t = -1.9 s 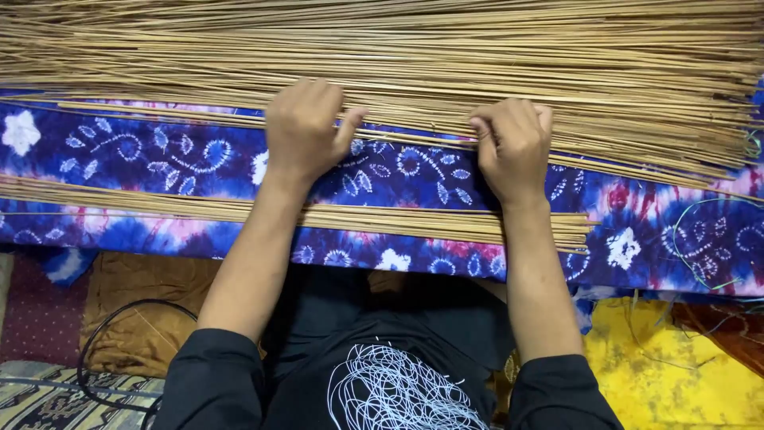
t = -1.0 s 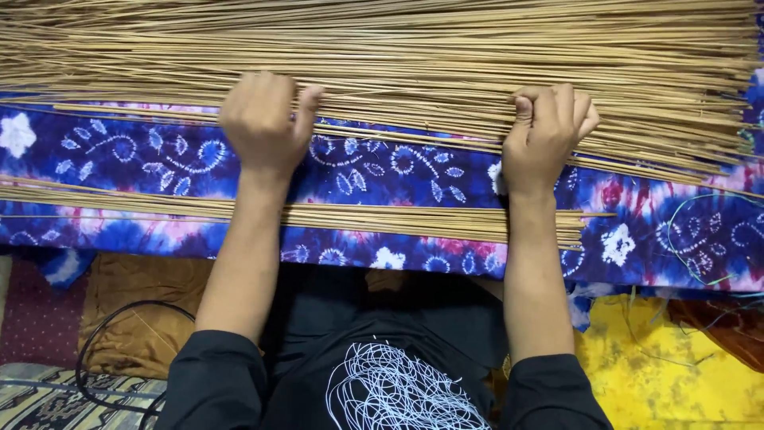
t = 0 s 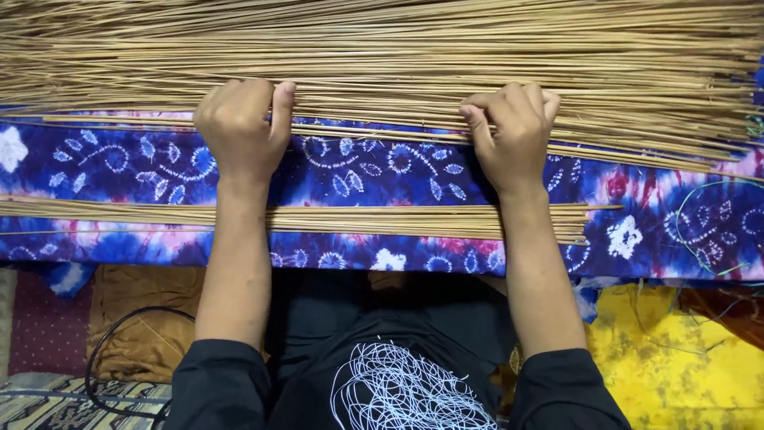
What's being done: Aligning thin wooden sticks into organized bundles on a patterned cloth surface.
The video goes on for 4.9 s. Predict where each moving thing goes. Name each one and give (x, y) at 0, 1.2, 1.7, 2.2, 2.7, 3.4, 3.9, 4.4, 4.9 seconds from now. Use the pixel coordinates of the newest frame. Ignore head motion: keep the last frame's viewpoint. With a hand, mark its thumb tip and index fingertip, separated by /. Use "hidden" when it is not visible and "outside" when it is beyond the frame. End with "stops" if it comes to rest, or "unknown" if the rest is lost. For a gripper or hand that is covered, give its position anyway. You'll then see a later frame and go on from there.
left hand: (284, 74)/(270, 117) (354, 123)/(319, 133) (367, 115)/(341, 121) (367, 122)/(332, 134) (331, 95)/(302, 120) (338, 104)/(314, 119) (319, 92)/(287, 105) (345, 108)/(318, 119) (362, 120)/(337, 130)
right hand: (457, 101)/(467, 106) (462, 116)/(472, 118) (446, 122)/(454, 122) (461, 117)/(476, 124) (477, 100)/(482, 111) (446, 121)/(452, 125) (462, 106)/(471, 107) (441, 120)/(445, 122) (429, 121)/(436, 125)

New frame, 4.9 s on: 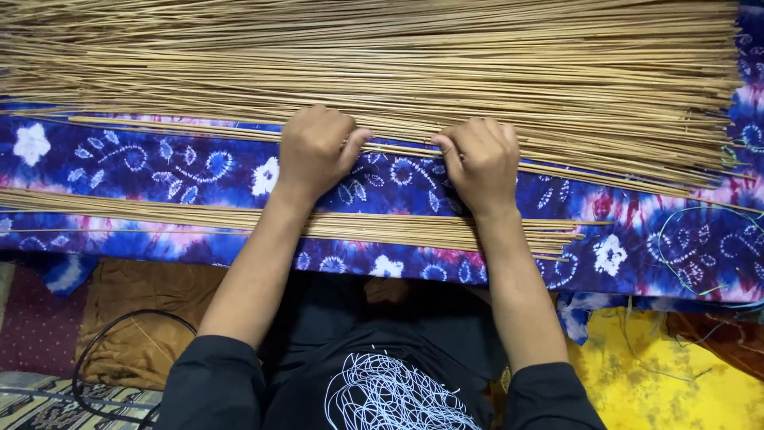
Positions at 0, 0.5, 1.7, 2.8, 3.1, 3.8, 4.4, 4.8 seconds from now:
left hand: (370, 130)/(345, 139) (317, 102)/(298, 122) (318, 108)/(309, 114) (344, 119)/(319, 130) (377, 142)/(349, 150) (355, 127)/(319, 138) (354, 130)/(330, 133) (359, 131)/(341, 130)
right hand: (435, 134)/(442, 138) (451, 128)/(454, 128) (461, 130)/(466, 129) (473, 127)/(481, 123) (443, 143)/(443, 140) (468, 126)/(466, 113) (480, 127)/(464, 125) (472, 132)/(452, 132)

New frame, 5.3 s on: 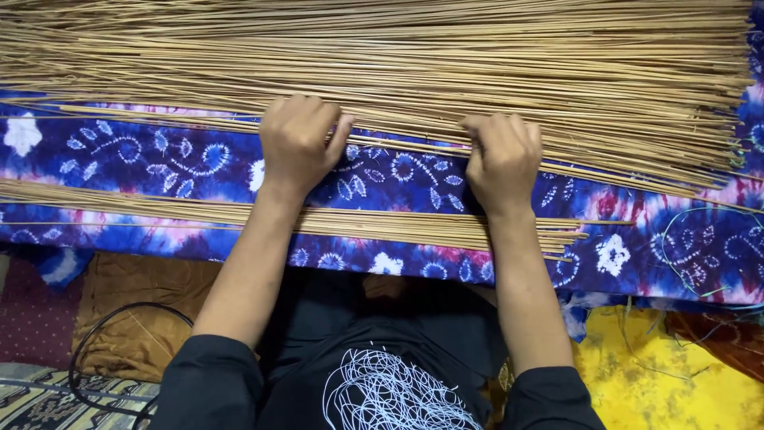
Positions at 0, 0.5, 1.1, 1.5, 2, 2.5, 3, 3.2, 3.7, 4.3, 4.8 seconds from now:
left hand: (351, 114)/(335, 119) (361, 120)/(345, 122) (339, 114)/(319, 123) (349, 116)/(327, 132) (362, 130)/(339, 143) (346, 117)/(321, 130) (369, 134)/(345, 138) (357, 115)/(329, 122) (374, 130)/(352, 132) (339, 103)/(329, 111) (338, 106)/(320, 110)
right hand: (476, 130)/(463, 128) (452, 133)/(464, 139) (457, 126)/(475, 133) (461, 126)/(472, 132) (441, 140)/(443, 143) (472, 123)/(475, 127) (444, 135)/(447, 135) (469, 121)/(469, 125) (446, 134)/(447, 135) (475, 125)/(472, 122) (473, 126)/(468, 121)

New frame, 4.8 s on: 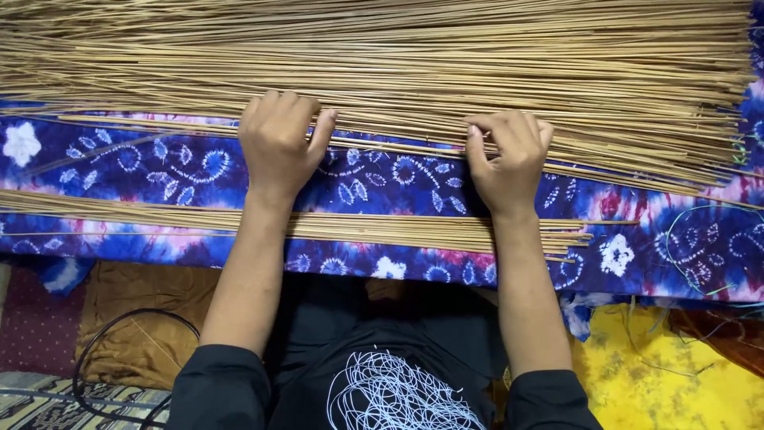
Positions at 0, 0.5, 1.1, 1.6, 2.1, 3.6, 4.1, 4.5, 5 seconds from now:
single thin wooden stick: hidden hidden hidden hidden hidden hidden hidden (395, 143) (382, 172)
left hand: (334, 108)/(316, 113) (348, 125)/(328, 131) (358, 128)/(329, 136) (361, 128)/(335, 135) (355, 127)/(328, 133) (379, 139)/(353, 146) (344, 126)/(327, 137) (365, 134)/(351, 137) (334, 164)/(322, 169)
right hand: (471, 125)/(466, 120) (444, 135)/(439, 131) (445, 134)/(446, 134) (450, 131)/(454, 132) (456, 132)/(464, 136) (445, 139)/(448, 141) (450, 135)/(454, 138) (443, 141)/(446, 139) (464, 180)/(468, 177)

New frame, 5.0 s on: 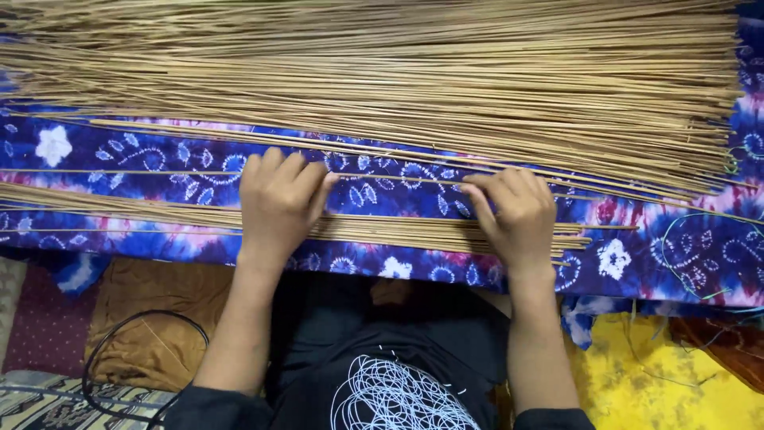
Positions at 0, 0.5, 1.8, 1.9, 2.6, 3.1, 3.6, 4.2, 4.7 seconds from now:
small bundle of thin wooden sticks: (345, 228) (345, 228) (348, 219) (347, 218) (345, 223) (342, 222) (337, 212) (335, 223) (335, 222)
single thin wooden stick: (382, 177) (383, 202) hidden hidden hidden hidden hidden hidden hidden
left hand: (334, 169)/(321, 174) (349, 202)/(335, 203) (372, 232)/(347, 205) (373, 233)/(346, 206) (372, 232)/(344, 206) (373, 230)/(340, 208) (352, 194)/(331, 210) (335, 201)/(322, 222) (366, 200)/(346, 223)
right hand: (466, 185)/(469, 182) (448, 205)/(447, 206) (483, 244)/(496, 226) (482, 245)/(496, 227) (478, 240)/(488, 233) (494, 233)/(501, 225) (450, 221)/(459, 197) (615, 212)/(546, 168) (487, 232)/(478, 240)

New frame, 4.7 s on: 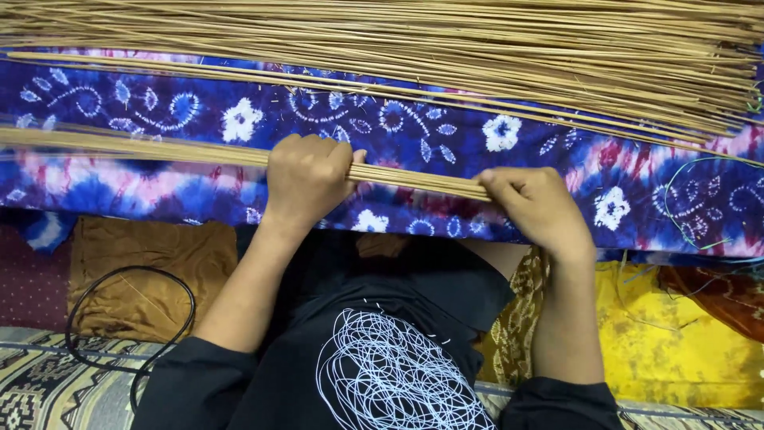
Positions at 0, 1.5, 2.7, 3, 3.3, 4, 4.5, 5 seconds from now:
left hand: (356, 145)/(334, 171) (311, 135)/(283, 157) (343, 176)/(322, 153) (342, 79)/(325, 77) (354, 50)/(348, 44) (346, 44)/(336, 39) (351, 30)/(316, 59) (362, 64)/(333, 85)
right hand: (487, 181)/(477, 191) (503, 174)/(505, 166) (494, 185)/(495, 158) (485, 114)/(478, 99) (455, 71)/(454, 61) (467, 65)/(471, 63) (484, 55)/(486, 56) (487, 62)/(491, 66)

